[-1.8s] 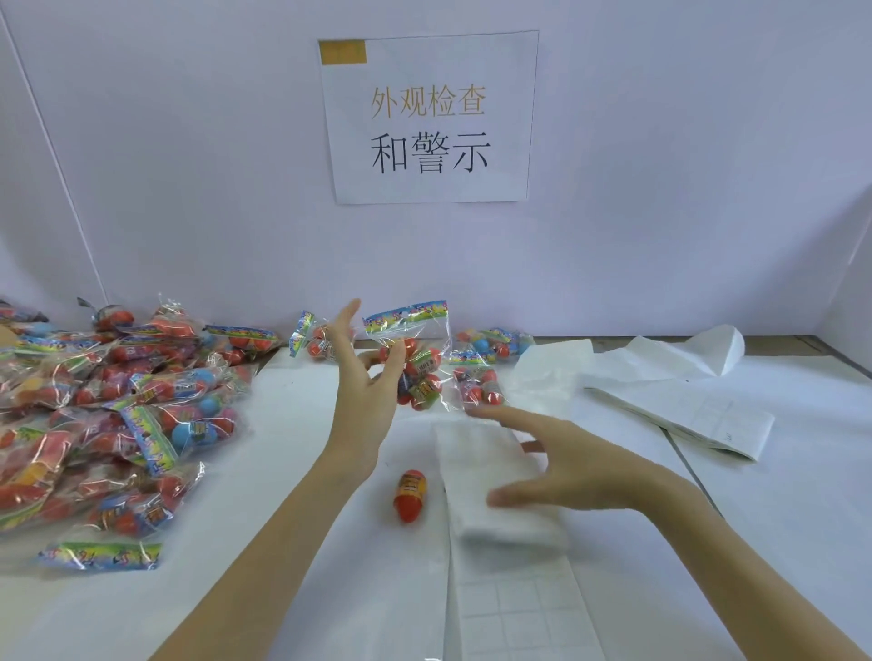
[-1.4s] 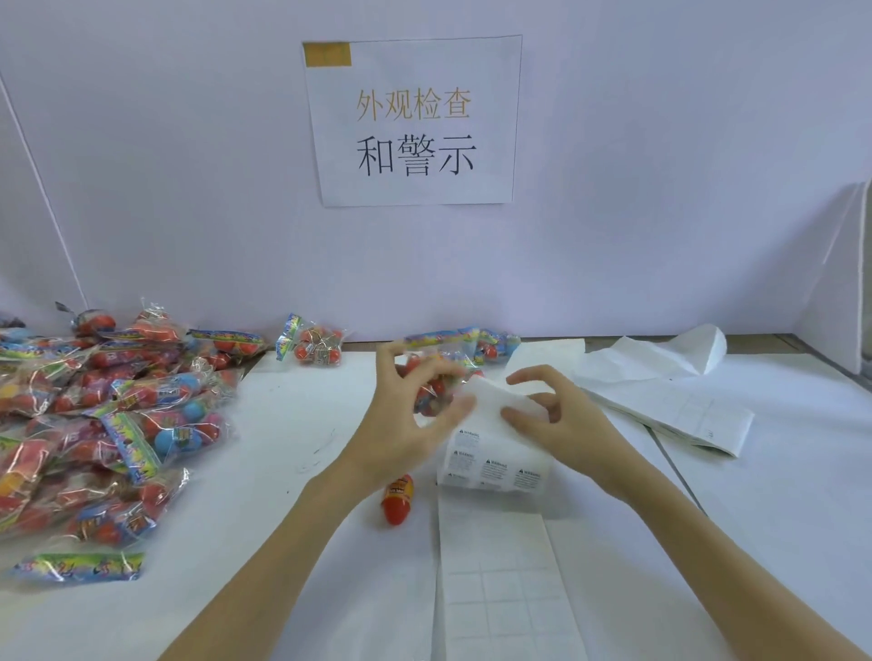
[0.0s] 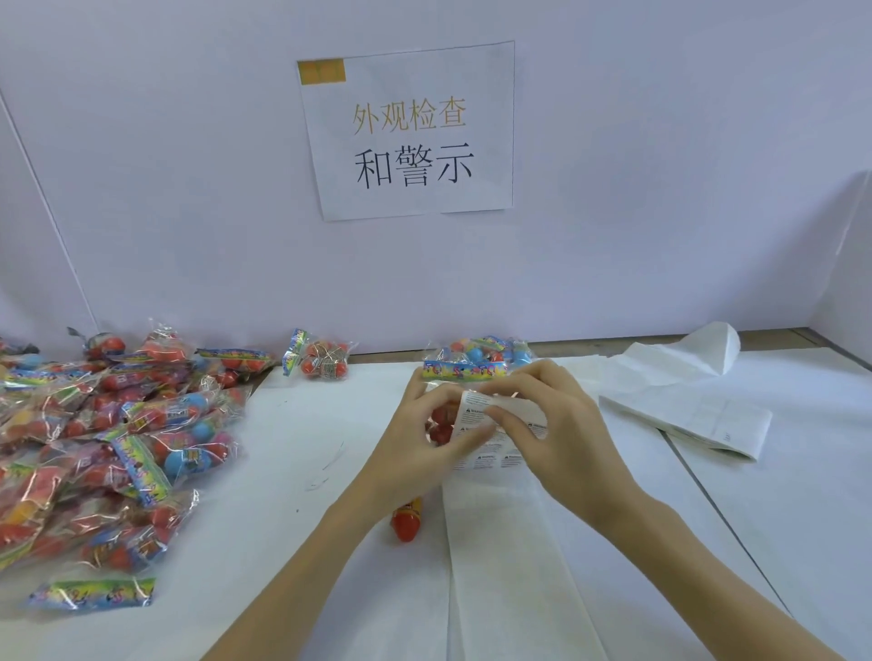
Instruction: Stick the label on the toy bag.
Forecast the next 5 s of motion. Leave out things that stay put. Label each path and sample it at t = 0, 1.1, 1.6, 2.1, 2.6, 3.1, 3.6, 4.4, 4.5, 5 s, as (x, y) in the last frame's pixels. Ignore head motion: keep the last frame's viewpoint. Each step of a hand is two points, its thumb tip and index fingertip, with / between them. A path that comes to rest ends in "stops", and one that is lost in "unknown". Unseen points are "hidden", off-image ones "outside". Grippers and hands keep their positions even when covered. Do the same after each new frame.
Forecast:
clear bag of toy eggs: (452, 395) (444, 396) (402, 358) (440, 375) (453, 385) (458, 378) (460, 386) hidden hidden hidden
clear bag of toy eggs: (470, 396) (470, 396) (470, 396) (470, 396) (470, 396) (470, 396) (470, 396) (470, 396) (470, 396) (450, 405)
long white strip of labels: (497, 491) (495, 483) (505, 555) stops
small white warning sticker: hidden (495, 389) (537, 359) (479, 414) (478, 423) (489, 409) (483, 415) hidden hidden hidden
left hand: (493, 419)/(488, 401) (454, 400)/(470, 406) (420, 388)/(425, 345) (444, 390)/(452, 347) (470, 404)/(475, 362) (477, 403)/(469, 347) (478, 403)/(476, 352) (458, 414)/(482, 400) (458, 427)/(478, 403) (454, 437)/(463, 397)
right hand: (495, 410)/(484, 388) (501, 388)/(497, 380) (546, 357)/(542, 353) (495, 408)/(491, 370) (489, 415)/(490, 370) (482, 407)/(476, 420) (485, 395)/(477, 428) (598, 312)/(535, 321) (574, 328)/(526, 337) (523, 400)/(508, 399)

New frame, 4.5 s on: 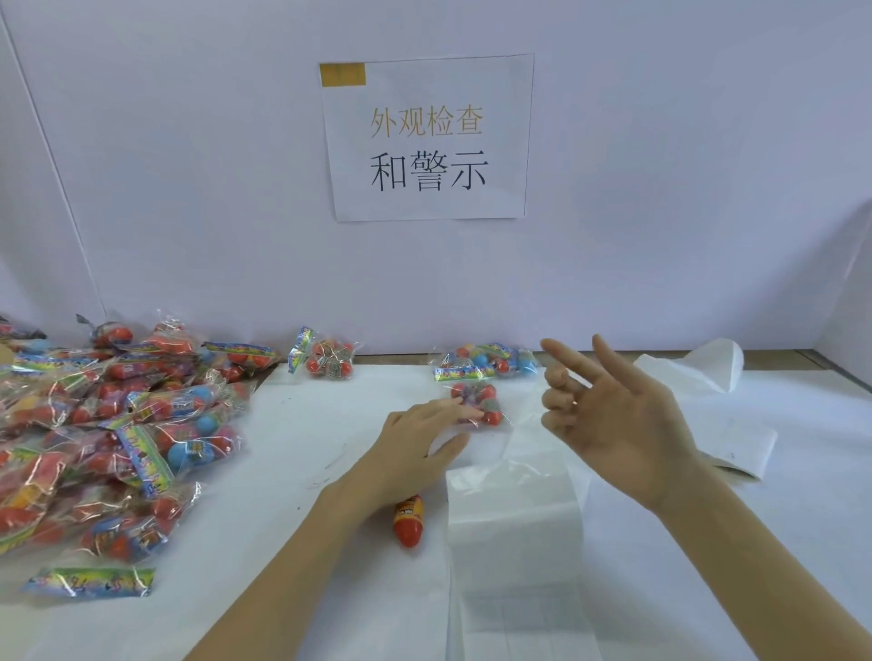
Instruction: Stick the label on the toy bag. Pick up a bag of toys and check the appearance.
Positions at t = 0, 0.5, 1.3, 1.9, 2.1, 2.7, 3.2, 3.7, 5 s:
clear bag of toy eggs: (476, 401) (456, 409) (481, 432) (470, 391) (493, 371) (490, 425) (495, 394) (483, 419) (504, 409)
left hand: (463, 432)/(483, 409) (457, 442)/(468, 403) (470, 390)/(470, 383) (424, 359)/(434, 366) (465, 399)/(467, 401) (468, 398)/(467, 403) (439, 379)/(445, 374) (442, 373)/(450, 381) (453, 402)/(460, 410)
right hand: (585, 338)/(536, 345) (528, 408)/(514, 407) (513, 391)/(497, 433) (511, 403)/(496, 406) (540, 377)/(514, 383) (519, 394)/(500, 400) (509, 413)/(500, 415) (530, 391)/(517, 431) (535, 388)/(527, 393)

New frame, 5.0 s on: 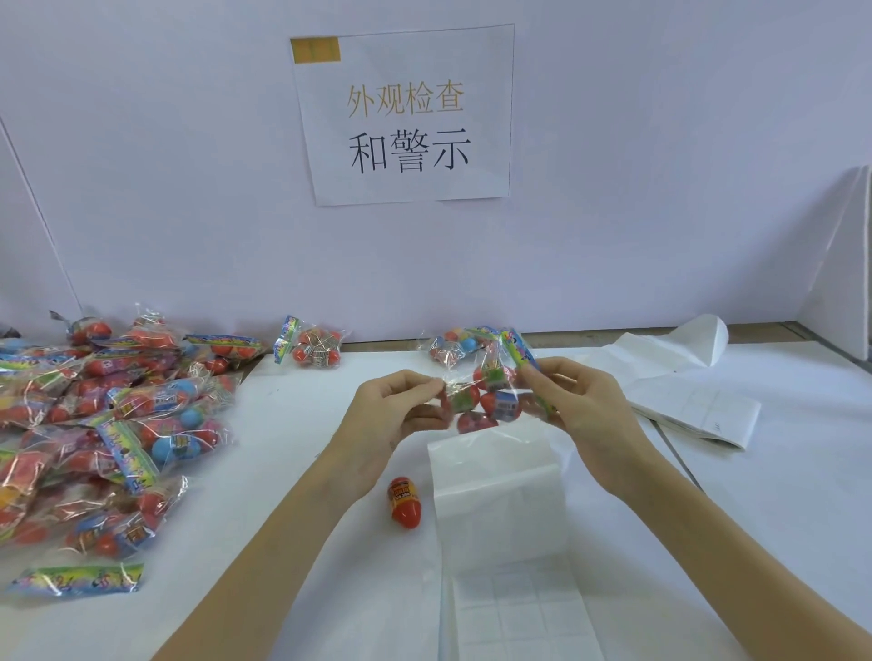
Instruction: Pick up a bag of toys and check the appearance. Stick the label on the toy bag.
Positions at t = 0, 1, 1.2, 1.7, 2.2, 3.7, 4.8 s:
clear bag of toy eggs: (492, 390) (467, 378) (456, 405) (471, 385) (460, 375) (466, 394) (464, 382)
long white strip of labels: (501, 529) (501, 529) (501, 529) (501, 529) (501, 529) (497, 472) (485, 469)
left hand: (440, 385)/(448, 393) (427, 360)/(429, 366) (445, 370)/(448, 377) (422, 359)/(427, 361) (407, 349)/(394, 356) (487, 429)/(480, 420) (468, 397)/(470, 412)
right hand: (522, 368)/(515, 373) (488, 388)/(484, 386) (493, 379)/(479, 394) (516, 363)/(485, 374) (489, 406)/(491, 370) (552, 362)/(529, 368) (496, 403)/(485, 393)

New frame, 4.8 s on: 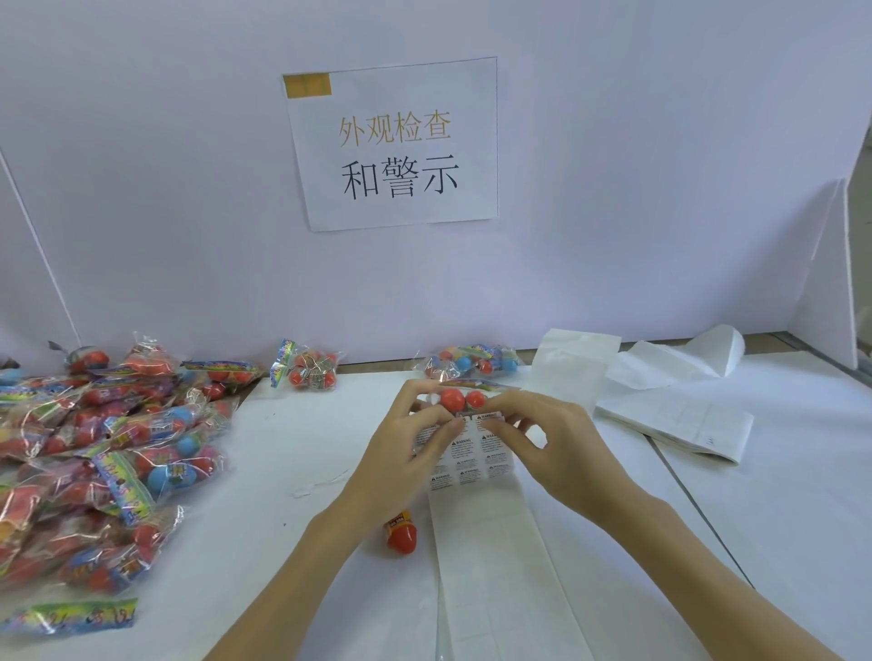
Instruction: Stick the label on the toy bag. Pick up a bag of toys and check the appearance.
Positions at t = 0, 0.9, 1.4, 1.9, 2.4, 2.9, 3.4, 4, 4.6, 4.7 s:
clear bag of toy eggs: (456, 403) (412, 366) (447, 379) (444, 378) (473, 381) hidden hidden hidden hidden hidden
clear bag of red and blue toy eggs: (451, 363) (451, 363) (451, 363) (451, 363) (451, 363) (451, 363) (460, 360) (448, 363) (498, 428) (499, 427)
long white strip of labels: (477, 493) (489, 536) stops
small white warning sticker: (482, 420) (486, 402) (470, 414) (469, 413) hidden hidden hidden hidden hidden hidden
left hand: (461, 419)/(464, 433) (426, 395)/(427, 372) (451, 405)/(460, 381) (466, 409)/(454, 383) (436, 374)/(413, 333) (404, 418)/(404, 400) (457, 390)/(459, 356) (414, 366)/(415, 353) (459, 396)/(456, 409) (450, 389)/(448, 410)
right hand: (489, 424)/(478, 414) (495, 400)/(484, 369) (482, 409)/(484, 372) (481, 396)/(488, 376) (492, 388)/(487, 414) (585, 336)/(533, 332) (548, 364)/(521, 365) (541, 359)/(523, 349) (505, 387)/(499, 399) (508, 378)/(496, 387)

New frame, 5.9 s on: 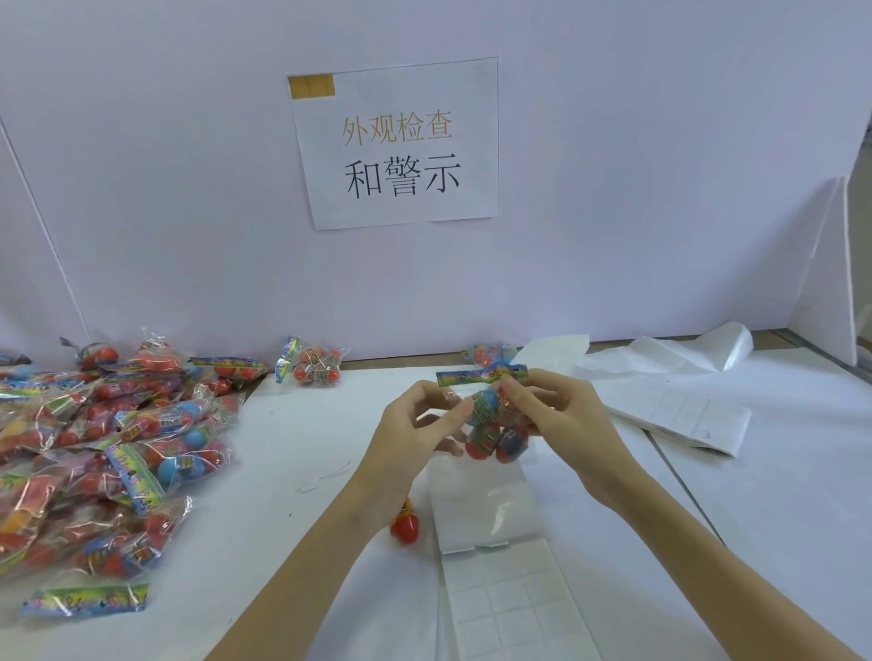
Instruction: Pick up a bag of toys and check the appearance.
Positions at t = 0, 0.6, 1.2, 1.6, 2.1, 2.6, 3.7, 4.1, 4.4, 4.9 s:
clear bag of red and blue toy eggs: (490, 413) (476, 407) (471, 414) (473, 421) (467, 418) (469, 453) (475, 409) (457, 408) (473, 407) (455, 392)
left hand: (470, 402)/(459, 407) (449, 372)/(442, 374) (435, 380)/(443, 388) (438, 382)/(442, 392) (428, 373)/(430, 374) (446, 391)/(445, 395) (433, 375)/(415, 359) (444, 393)/(442, 370) (444, 387)/(441, 387) (420, 367)/(415, 369)
right hand: (503, 376)/(493, 391) (499, 390)/(487, 390) (506, 381)/(484, 402) (508, 377)/(494, 401) (494, 392)/(488, 402) (492, 394)/(486, 425) (504, 382)/(503, 419) (503, 383)/(496, 381) (509, 381)/(485, 381) (498, 405)/(490, 388)

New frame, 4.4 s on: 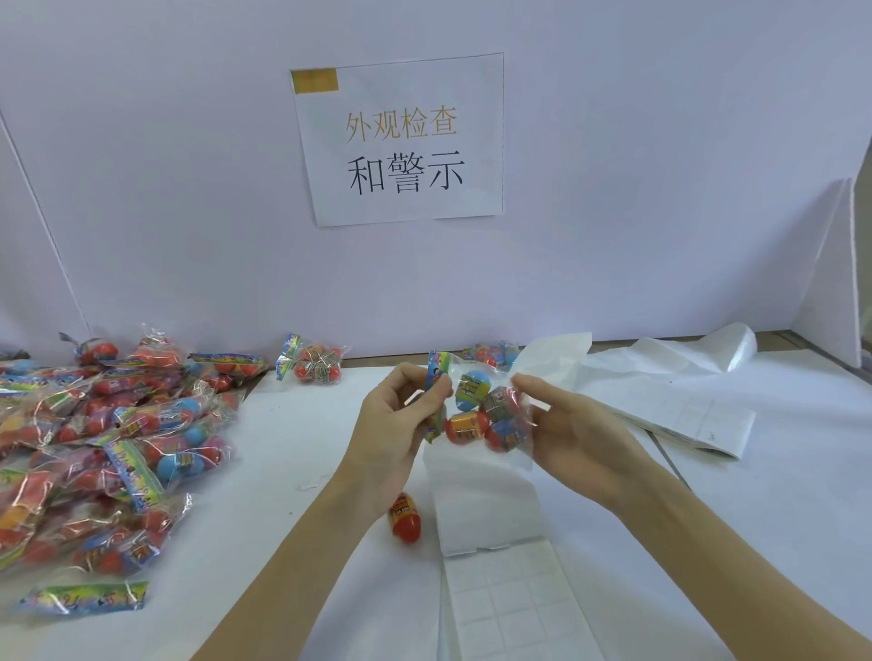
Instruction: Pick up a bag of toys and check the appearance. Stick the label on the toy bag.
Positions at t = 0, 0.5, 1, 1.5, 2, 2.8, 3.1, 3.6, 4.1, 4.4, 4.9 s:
clear bag of red and blue toy eggs: (477, 406) (459, 390) (456, 399) (436, 376) (456, 372) (451, 380) (447, 381) (402, 357) (451, 375) (450, 373) (461, 375)
long white strip of labels: (492, 526) (492, 526) (492, 526) (492, 526) (490, 490) (479, 477) (476, 478) (480, 503) stops
small white warning sticker: hidden hidden hidden hidden hidden hidden (485, 409) (494, 380) (468, 409) (469, 408) (479, 409)
left hand: (447, 386)/(444, 386) (423, 366)/(418, 367) (421, 353)/(446, 383) (425, 381)/(416, 332) (494, 466)/(482, 407) (443, 391)/(464, 409) (441, 390)/(453, 421) (417, 381)/(427, 365) (456, 391)/(474, 385) (461, 398)/(473, 383) (481, 399)/(425, 311)
right hand: (513, 380)/(488, 380) (502, 404)/(493, 387) (492, 415)/(472, 384) (473, 429)/(488, 364) (489, 429)/(498, 417) (495, 407)/(489, 385) (489, 408)/(486, 408) (508, 381)/(509, 377) (481, 404)/(490, 376) (483, 403)/(490, 376) (483, 402)/(464, 408)

